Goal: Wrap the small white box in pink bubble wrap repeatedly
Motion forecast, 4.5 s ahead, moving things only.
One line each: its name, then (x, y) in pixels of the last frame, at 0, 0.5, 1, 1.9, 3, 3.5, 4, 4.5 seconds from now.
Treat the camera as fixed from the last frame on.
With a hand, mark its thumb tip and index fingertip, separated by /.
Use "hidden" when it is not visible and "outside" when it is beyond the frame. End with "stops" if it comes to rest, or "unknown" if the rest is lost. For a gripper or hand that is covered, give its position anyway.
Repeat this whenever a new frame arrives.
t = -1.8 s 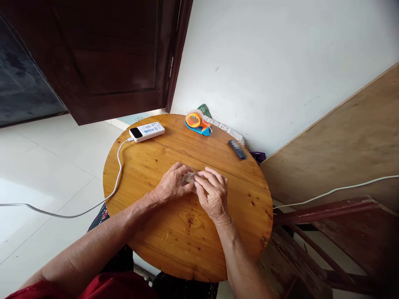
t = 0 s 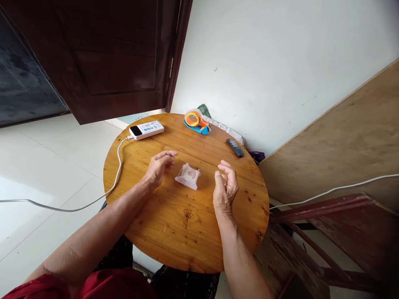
small white box with red logo: (188, 176) (188, 176) (190, 176) (184, 186) (187, 185) (187, 185) (187, 185) (236, 192)
pink bubble wrap sheet: (188, 176) (188, 176) (189, 176) (188, 180) (190, 176) (189, 182) (184, 190) (188, 188)
left hand: (174, 160)/(177, 156) (182, 167)/(181, 165) (182, 170)/(184, 171) (184, 172)/(189, 169) (171, 161)/(176, 154) (177, 155)/(182, 164) (176, 187)/(192, 166) (188, 211)/(199, 178)
right hand: (218, 172)/(216, 168) (199, 179)/(196, 174) (200, 166)/(197, 168) (204, 164)/(207, 174) (213, 173)/(213, 166) (189, 214)/(183, 208) (188, 193)/(191, 178) (235, 195)/(240, 183)

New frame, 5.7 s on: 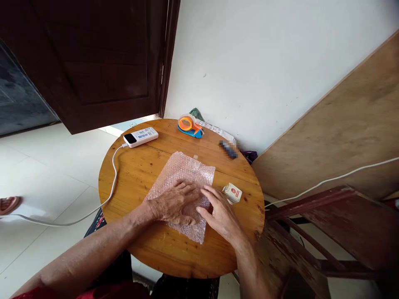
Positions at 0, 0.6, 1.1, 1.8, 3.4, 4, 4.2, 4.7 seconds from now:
small white box with red logo: (232, 194) (204, 193) (202, 187) (190, 185) (188, 192) stops
pink bubble wrap sheet: (183, 194) (179, 195) (181, 192) (184, 194) (194, 183) (192, 179) (191, 182) (190, 183)
left hand: (196, 224)/(202, 194) (194, 226)/(202, 195) (192, 213)/(202, 192) (181, 214)/(183, 178) (180, 182)/(181, 186) (181, 183)/(188, 171) (184, 184)/(190, 180) (184, 184)/(188, 183)
right hand: (202, 205)/(200, 189) (201, 192)/(200, 178) (199, 182)/(200, 175) (187, 192)/(190, 179) unknown

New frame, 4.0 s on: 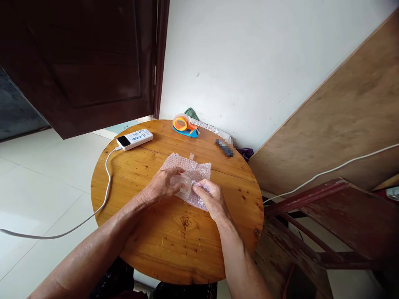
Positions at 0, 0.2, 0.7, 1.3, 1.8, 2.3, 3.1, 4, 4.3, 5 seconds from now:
pink bubble wrap sheet: (188, 179) (187, 183) (186, 184) (183, 180) (182, 178) (194, 179) (192, 185) (189, 183) (190, 188) (190, 187)
left hand: (177, 184)/(184, 172) (181, 185)/(186, 181) (180, 186)/(184, 184) (169, 176)/(168, 170) (163, 186)/(160, 177) (181, 197)/(184, 194) (184, 197)/(186, 194) (187, 203)/(189, 188) (185, 202)/(188, 185) (186, 206)/(196, 194)
right hand: (194, 186)/(196, 191) (193, 189)/(196, 194) (199, 189)/(201, 191) (181, 199)/(174, 194) (182, 198)/(177, 197) (189, 202)/(182, 188) (198, 193)/(204, 180) (191, 208)/(183, 183) (209, 197)/(206, 184) (203, 180)/(204, 173)

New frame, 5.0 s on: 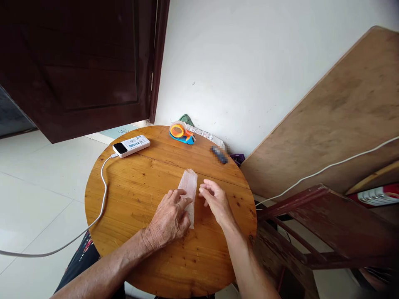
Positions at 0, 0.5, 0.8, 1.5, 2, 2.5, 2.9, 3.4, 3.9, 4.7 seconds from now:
small white box with red logo: hidden hidden (184, 205) (184, 227) (184, 210) (185, 202) (185, 204) (186, 203) (185, 203) (179, 198)
pink bubble wrap sheet: (188, 195) (185, 194) (188, 192) (183, 221) (183, 202) (183, 199) (183, 200) (184, 200) (184, 199) (178, 195)
left hand: (183, 214)/(193, 202) (184, 215)/(195, 205) (182, 212)/(190, 202) (176, 223)/(188, 203) (181, 195)/(178, 188) (184, 202)/(180, 191) (186, 205)/(181, 190) (185, 203)/(181, 179) (182, 201)/(179, 176) (177, 194)/(176, 176)
right hand: (199, 187)/(201, 180) (185, 183)/(187, 182) (191, 185)/(194, 186) (189, 224)/(185, 223) (186, 192)/(189, 198) (189, 186)/(186, 192) (185, 186)/(183, 188) (186, 182)/(186, 186) (188, 183)/(187, 187) (185, 186)/(180, 188)

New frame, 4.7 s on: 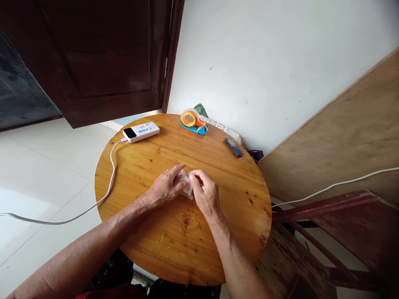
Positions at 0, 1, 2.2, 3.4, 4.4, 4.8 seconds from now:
left hand: (184, 183)/(185, 165) (184, 182)/(186, 172) (177, 178)/(181, 168) (181, 187)/(183, 178) (183, 184)/(182, 179) (184, 183)/(182, 178)
right hand: (192, 175)/(187, 177) (188, 188)/(183, 184) (202, 180)/(198, 174) (191, 169)/(191, 173) (192, 186)/(185, 191) (192, 185)/(187, 192)

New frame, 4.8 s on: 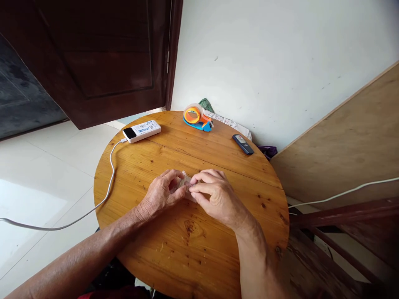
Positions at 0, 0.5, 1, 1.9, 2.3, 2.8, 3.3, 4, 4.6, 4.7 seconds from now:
small white box with red logo: (186, 186) (188, 187) (188, 187) (188, 195) (184, 202) (183, 203) (187, 198) (190, 191) stops
pink bubble wrap sheet: (186, 185) (188, 187) (188, 187) (190, 192) (197, 190) (195, 191) (189, 186) (194, 179) (196, 180) (197, 180)
left hand: (186, 186)/(184, 180) (178, 179)/(180, 177) (180, 184)/(182, 180) (176, 186)/(179, 187) (183, 182)/(181, 187) (190, 185)/(191, 189) (185, 181)/(187, 172) (161, 169)/(163, 164) (174, 187)/(192, 169) (173, 194)/(188, 183)
right hand: (195, 189)/(190, 197) (203, 177)/(197, 180) (198, 183)/(190, 187) (210, 168)/(208, 169) (229, 157)/(229, 160) (229, 157)/(228, 158) (200, 178)/(205, 189) (221, 181)/(222, 190) (211, 180)/(200, 179) (213, 182)/(202, 183)

